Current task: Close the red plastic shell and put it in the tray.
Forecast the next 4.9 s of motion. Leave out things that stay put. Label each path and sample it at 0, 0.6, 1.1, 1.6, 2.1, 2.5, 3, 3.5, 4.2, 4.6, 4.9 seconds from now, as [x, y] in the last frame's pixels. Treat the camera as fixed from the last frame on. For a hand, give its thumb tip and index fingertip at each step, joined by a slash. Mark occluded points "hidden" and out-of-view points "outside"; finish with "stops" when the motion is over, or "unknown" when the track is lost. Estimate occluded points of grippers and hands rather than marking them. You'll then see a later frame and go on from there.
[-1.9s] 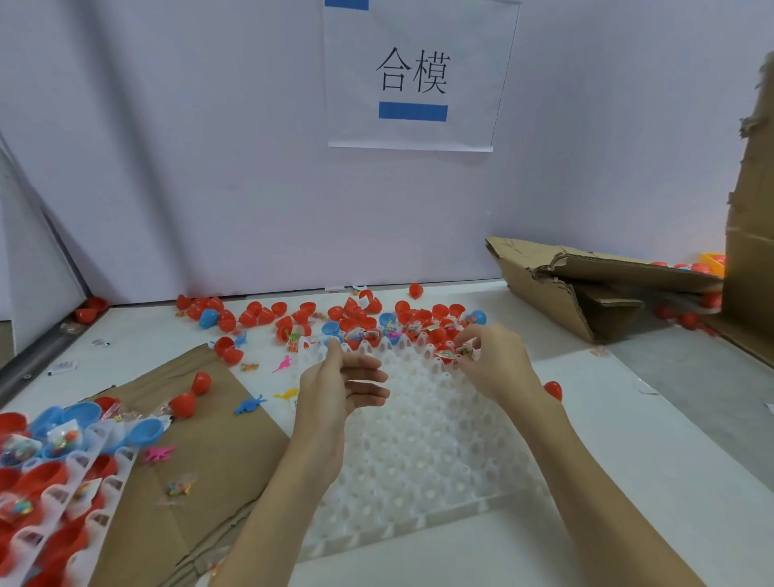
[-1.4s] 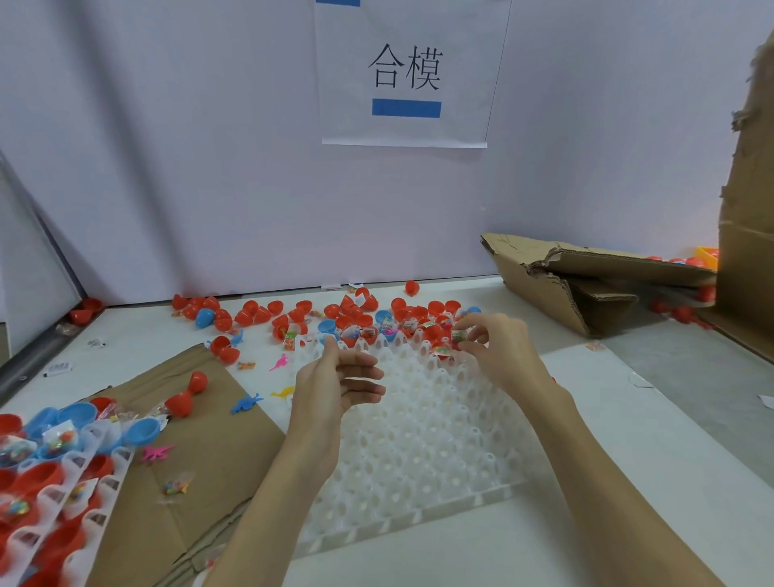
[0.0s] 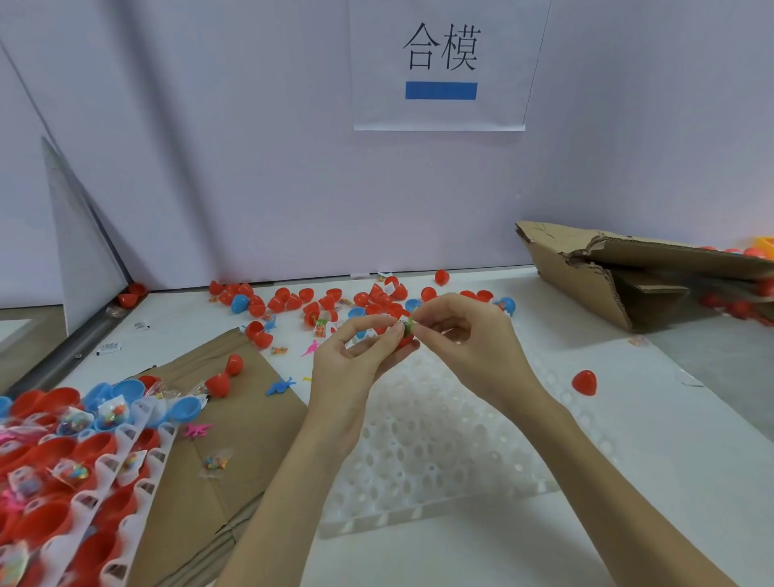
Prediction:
red plastic egg shell: [405, 334] [405, 333] [407, 331] [405, 329] [411, 325] [403, 320] [405, 327] [406, 325] [417, 318] [411, 321] [417, 319]
left hand: [400, 327]/[396, 316] [394, 323]/[399, 318] [398, 330]/[400, 324] [391, 325]/[400, 319] [401, 321]/[399, 315] [392, 320]/[394, 319] [396, 323]/[402, 326] [399, 323]/[411, 320] [407, 317]/[411, 315] [428, 329]/[405, 317] [428, 326]/[408, 313]
right hand: [413, 325]/[411, 316] [435, 299]/[422, 311] [424, 309]/[402, 300] [415, 316]/[409, 300] [424, 310]/[414, 297] [416, 322]/[402, 298] [389, 342]/[399, 298] [396, 339]/[399, 304] [405, 332]/[414, 296] [401, 338]/[409, 295] [409, 331]/[414, 300]

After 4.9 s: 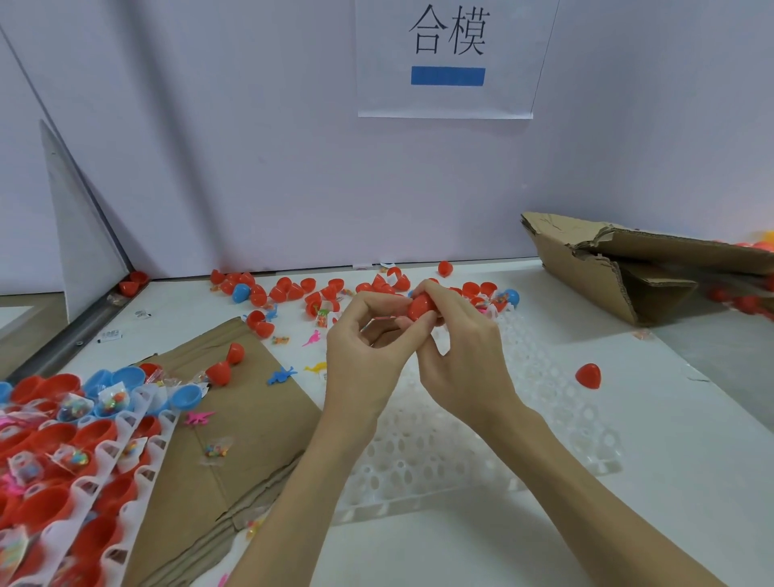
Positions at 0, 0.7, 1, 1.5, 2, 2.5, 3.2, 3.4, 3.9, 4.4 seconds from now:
red plastic egg shell: [421, 309] [424, 306] [426, 306] [406, 307] [412, 313] [544, 215] hidden hidden hidden hidden
left hand: [431, 316]/[412, 302] [411, 306]/[406, 301] [415, 306]/[417, 308] [387, 300]/[430, 315] [405, 308]/[406, 315] [357, 294]/[394, 319] [349, 294]/[391, 324] [351, 291]/[399, 323] [352, 291]/[404, 326] [362, 299]/[404, 332]
right hand: [412, 321]/[417, 290] [409, 319]/[410, 289] [418, 314]/[413, 293] [396, 325]/[409, 280] [408, 328]/[410, 299] [541, 209]/[528, 203] [488, 307]/[473, 301] [473, 332]/[469, 302] [478, 322]/[468, 308] [478, 321]/[473, 306]

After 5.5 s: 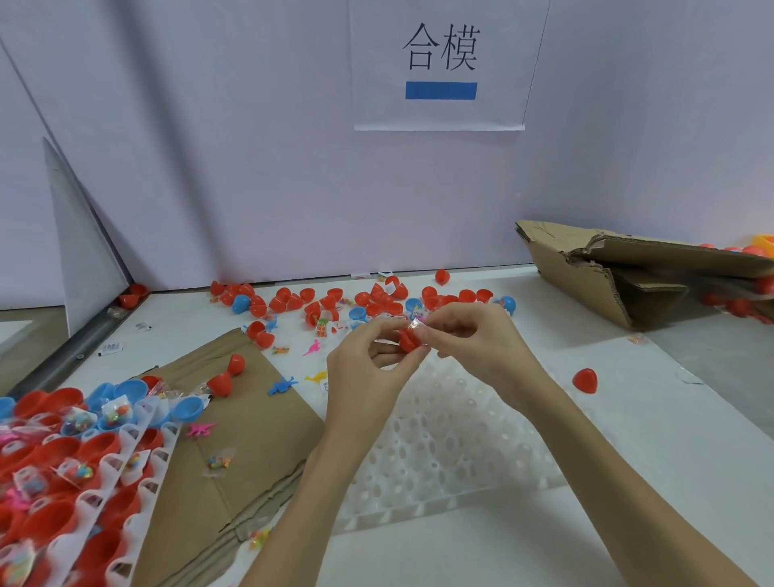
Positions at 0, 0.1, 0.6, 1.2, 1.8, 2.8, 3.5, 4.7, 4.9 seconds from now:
red plastic egg shell: [409, 336] [407, 337] [408, 324] [399, 327] [398, 320] [397, 313] [401, 310] [410, 313] [416, 316]
left hand: [425, 343]/[411, 321] [424, 340]/[411, 321] [403, 319]/[395, 309] [402, 334]/[393, 311] [396, 326]/[385, 305] [390, 319]/[393, 297] [386, 318]/[385, 289] [399, 321]/[400, 305] [402, 322]/[405, 310]
right hand: [416, 324]/[415, 325] [415, 320]/[413, 324] [425, 313]/[407, 322] [412, 323]/[402, 298] [410, 324]/[399, 301] [405, 312]/[400, 297] [404, 311]/[403, 293] [397, 329]/[410, 295] [397, 331]/[413, 298]

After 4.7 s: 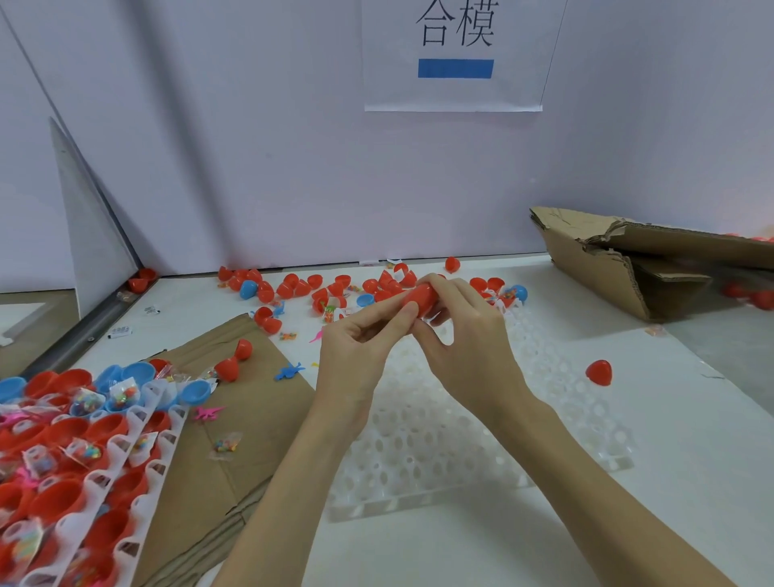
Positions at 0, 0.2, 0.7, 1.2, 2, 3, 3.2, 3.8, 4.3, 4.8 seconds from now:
red plastic egg shell: [420, 299] [426, 302] [428, 300] [413, 311] [413, 310] [409, 310] [411, 310] [410, 313] [442, 303] hidden
left hand: [409, 307]/[410, 292] [412, 308]/[414, 297] [419, 305]/[421, 295] [427, 318]/[409, 303] [403, 309]/[408, 302] [390, 305]/[419, 307] [392, 298]/[419, 306] [399, 304]/[421, 307] [347, 299]/[375, 314] [323, 306]/[356, 319]
right hand: [406, 316]/[420, 281] [406, 318]/[423, 284] [419, 315]/[428, 284] [406, 327]/[414, 291] [398, 324]/[410, 274] [396, 325]/[407, 281] [400, 327]/[405, 283] [395, 328]/[405, 284] [425, 304]/[435, 283] [589, 189]/[544, 200]

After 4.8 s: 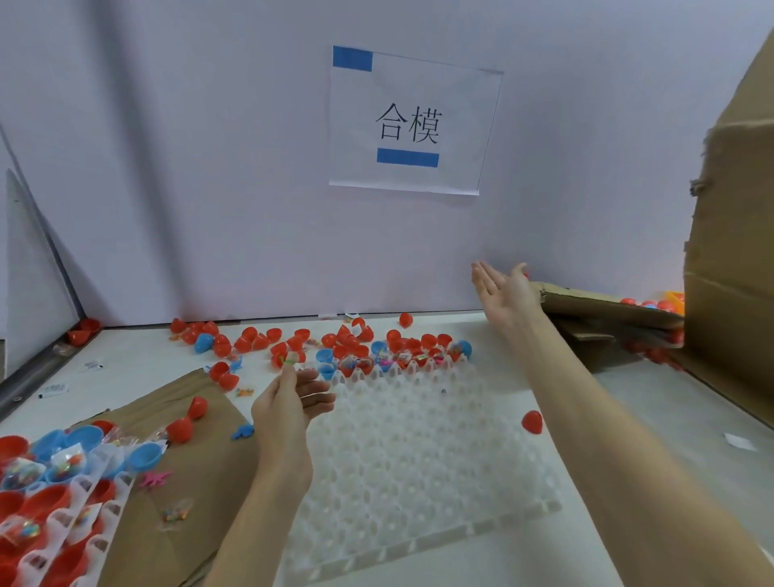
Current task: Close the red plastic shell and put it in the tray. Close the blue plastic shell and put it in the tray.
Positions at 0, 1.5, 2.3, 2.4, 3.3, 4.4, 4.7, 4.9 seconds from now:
blue plastic egg shell: [325, 363] [337, 357] [356, 362] [360, 361] [352, 368] [355, 358] [350, 356] [362, 362]
left hand: [285, 363]/[317, 376] [325, 369]/[334, 360] [341, 364]/[350, 358] [352, 368]/[354, 355] [344, 368]/[343, 357] [355, 361]/[351, 351] [345, 357]/[344, 351] [355, 358]/[356, 363]
right hand: [516, 264]/[482, 270] [348, 378]/[342, 358] [361, 361]/[363, 341] [368, 358]/[368, 337] [358, 368]/[353, 344] [369, 360]/[371, 335] [352, 380]/[361, 333] [343, 379]/[364, 340]

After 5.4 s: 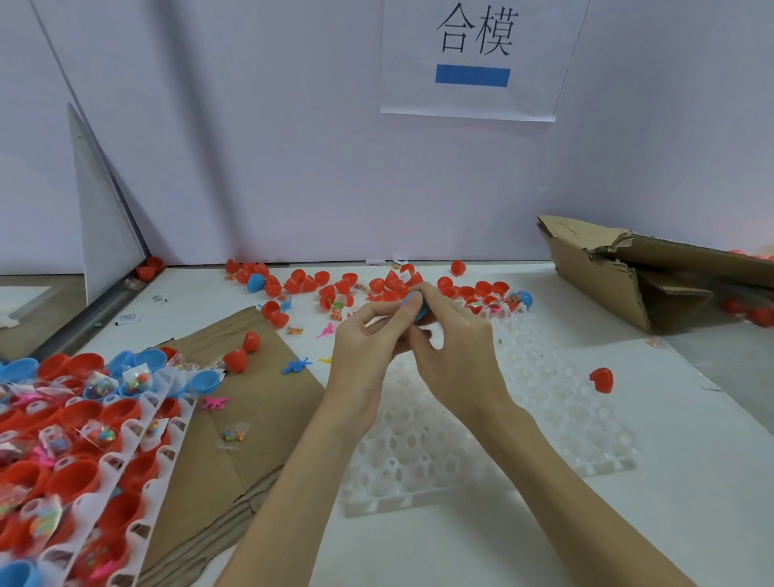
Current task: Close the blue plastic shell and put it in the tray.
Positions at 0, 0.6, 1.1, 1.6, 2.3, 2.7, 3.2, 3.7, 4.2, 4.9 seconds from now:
left hand: [412, 304]/[414, 307] [419, 326]/[413, 299] [425, 307]/[419, 293] [425, 308]/[408, 292] [416, 311]/[416, 280] [420, 310]/[416, 274] [418, 307]/[426, 272] [422, 308]/[419, 266] [415, 306]/[421, 277] [407, 301]/[421, 286]
right hand: [410, 320]/[412, 286] [398, 336]/[413, 289] [413, 315]/[424, 291] [400, 327]/[416, 277] [430, 285]/[394, 290] [428, 300]/[399, 280] [421, 305]/[400, 275] [426, 302]/[401, 276] [423, 300]/[397, 282] [428, 294]/[396, 292]

